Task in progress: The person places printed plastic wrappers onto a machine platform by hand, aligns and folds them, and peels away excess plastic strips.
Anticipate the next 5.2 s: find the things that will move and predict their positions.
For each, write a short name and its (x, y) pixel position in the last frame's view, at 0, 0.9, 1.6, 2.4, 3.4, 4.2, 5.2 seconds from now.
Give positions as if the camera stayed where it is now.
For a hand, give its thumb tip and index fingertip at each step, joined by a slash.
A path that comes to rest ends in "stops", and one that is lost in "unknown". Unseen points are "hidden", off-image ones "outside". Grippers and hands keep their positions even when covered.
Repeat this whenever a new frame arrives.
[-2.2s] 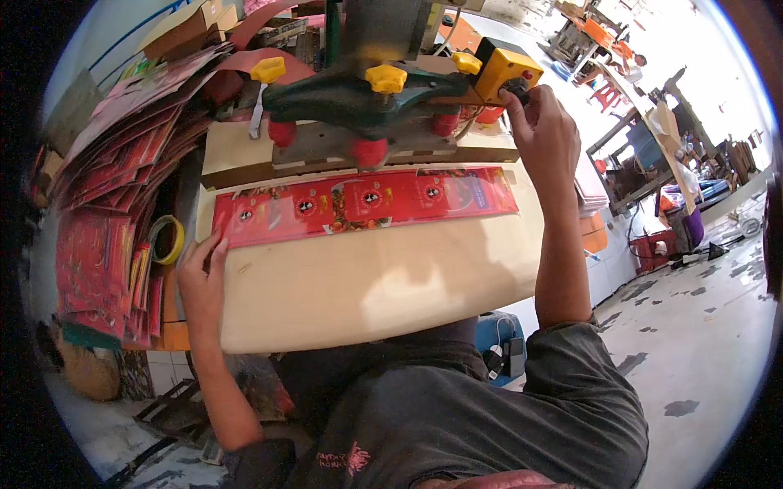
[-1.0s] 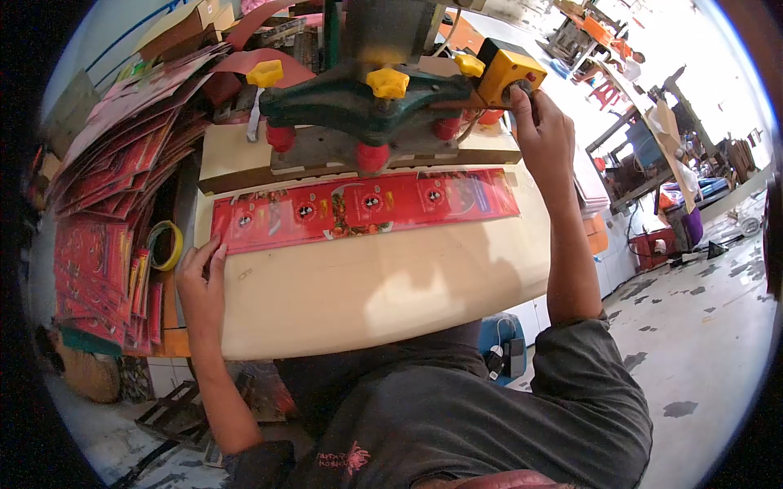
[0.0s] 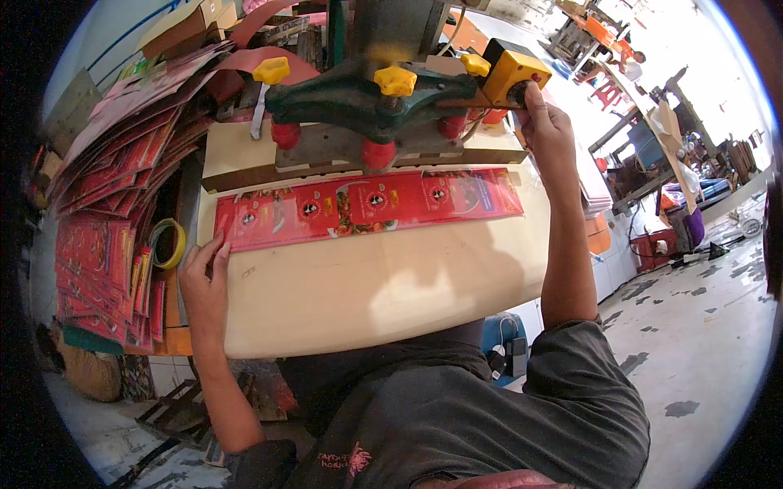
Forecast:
left hand: (224, 246)/(218, 238) (226, 249)/(220, 240) (253, 283)/(238, 296) (255, 288)/(238, 302) stops
right hand: (531, 85)/(515, 120) (461, 281)/(475, 285) (414, 330)/(431, 327) stops

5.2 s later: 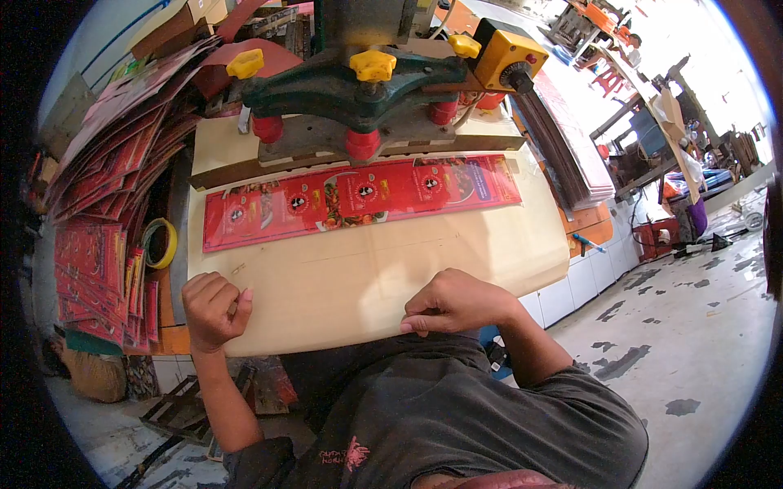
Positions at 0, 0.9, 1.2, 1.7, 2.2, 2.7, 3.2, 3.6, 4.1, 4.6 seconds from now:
left hand: (246, 291)/(228, 304) (247, 290)/(228, 306) (246, 290)/(229, 305) (247, 292)/(233, 304) (253, 296)/(238, 306) (259, 304)/(245, 312) stops

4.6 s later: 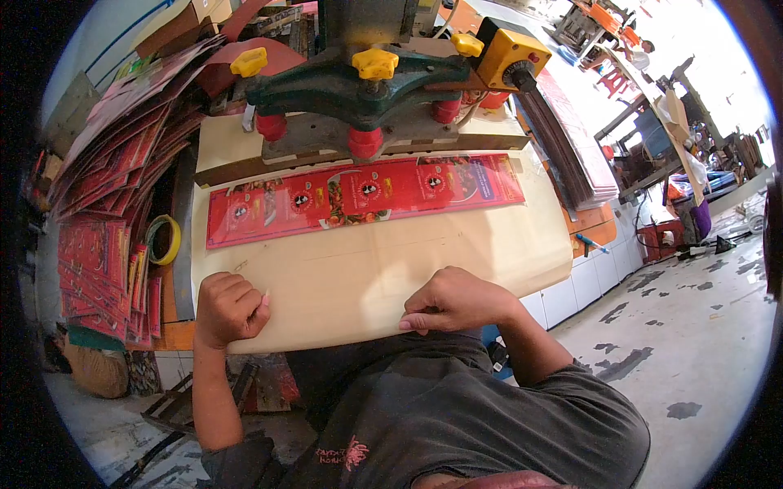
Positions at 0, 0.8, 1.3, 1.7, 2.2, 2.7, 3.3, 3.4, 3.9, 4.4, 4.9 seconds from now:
long red printed wrapper: (365, 193) (365, 193) (365, 193) (365, 193) (359, 195) (367, 224) (356, 244) (350, 254) (335, 269) stops
left hand: (262, 299)/(247, 308) (262, 302)/(246, 308) (257, 293)/(241, 302) (210, 239)/(197, 240) (222, 238)/(204, 232) (214, 261)/(220, 256) (229, 282)/(241, 270) (228, 284)/(244, 276) (238, 286)/(246, 280) stops
right hand: (404, 326)/(422, 325) (405, 326)/(422, 324) (412, 319)/(426, 319) (525, 183)/(540, 169) (520, 183)/(521, 172) (555, 207)/(553, 186) (321, 261)/(304, 231) (271, 261)/(251, 234) (218, 253)/(221, 244) (225, 249)/(226, 244) (227, 243)/(226, 241)

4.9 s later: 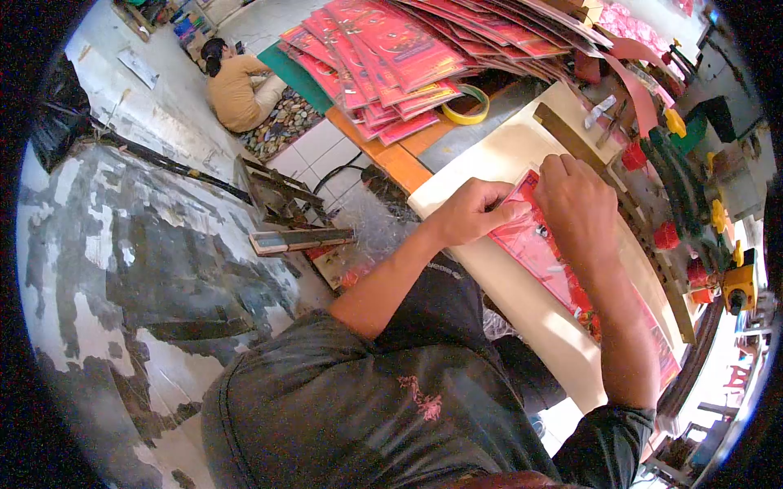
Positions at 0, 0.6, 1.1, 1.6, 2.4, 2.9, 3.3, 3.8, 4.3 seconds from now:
long red printed wrapper: (570, 276) (593, 268) (526, 254) (534, 256) (531, 260) (540, 246) stops
clear plastic trim strip: hidden hidden hidden (686, 391) (697, 405) (703, 414) (621, 389) hidden hidden
left hand: (522, 209)/(520, 211) (526, 216)/(529, 210) (399, 139)/(402, 130) (383, 126)/(388, 119) (408, 144)/(408, 135) (407, 134)/(412, 132) (424, 139)/(430, 137) (426, 141)/(430, 138) (421, 142)/(419, 143)
right hand: (553, 180)/(555, 179) (583, 200)/(578, 204) (668, 359)/(672, 348) (709, 422)/(717, 415) (671, 349)/(673, 353) unknown

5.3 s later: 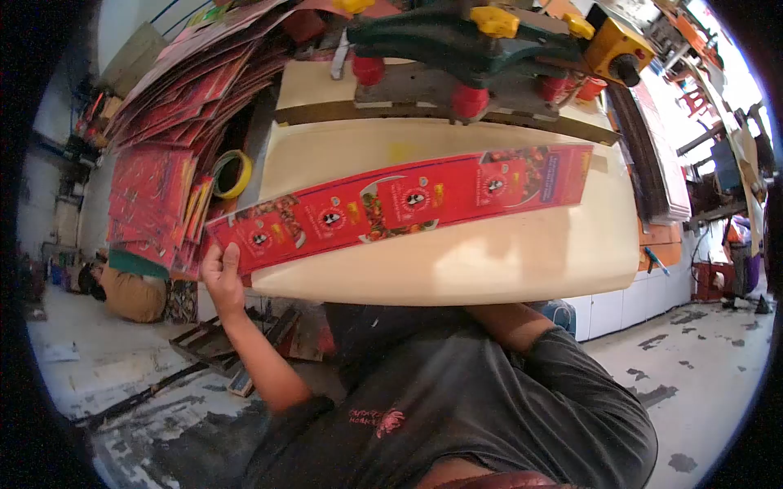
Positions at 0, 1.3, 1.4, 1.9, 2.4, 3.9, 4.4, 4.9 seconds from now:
long red printed wrapper: (404, 203) (401, 194) (396, 199) (422, 217) (441, 218) (452, 213) stops
left hand: (227, 245)/(233, 238) (223, 239)/(225, 229) (216, 244)/(216, 235) (216, 238)/(218, 230) (233, 222)/(231, 208) (247, 211)/(238, 193) (245, 213)/(243, 205) (247, 215)/(238, 202)
right hand: (421, 239)/(425, 228) (456, 372)/(433, 357) (508, 366)/(473, 354) (599, 206)/(593, 197) (611, 204)/(598, 209) (633, 207)/(607, 201) (620, 202)/(606, 198) (620, 201)/(607, 193)

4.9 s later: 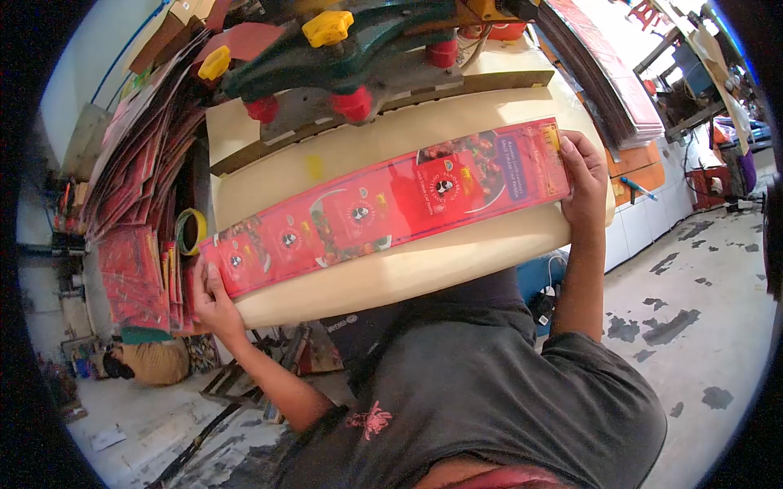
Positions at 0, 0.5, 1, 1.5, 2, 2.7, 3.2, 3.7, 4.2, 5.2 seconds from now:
long red printed wrapper: (372, 210) (376, 209) (374, 207) (351, 214) (341, 219) (345, 219) (360, 214) (376, 210) (376, 209) (223, 269)
left hand: (210, 266)/(202, 256) (212, 267)/(206, 256) (210, 266)/(206, 256) (211, 269)/(203, 261) (209, 268)/(203, 261) (210, 267)/(199, 256) (209, 270)/(203, 260) (208, 270)/(205, 263) (206, 269)/(204, 263) (206, 310)/(195, 285)
right hand: (568, 139)/(552, 134) (567, 141)/(550, 137) (562, 140)/(547, 140) (553, 140)/(544, 145) (556, 142)/(547, 146) (551, 149)/(540, 146) (569, 149)/(558, 137) (571, 137)/(558, 156) (571, 147)/(558, 156) (449, 247)/(441, 239)

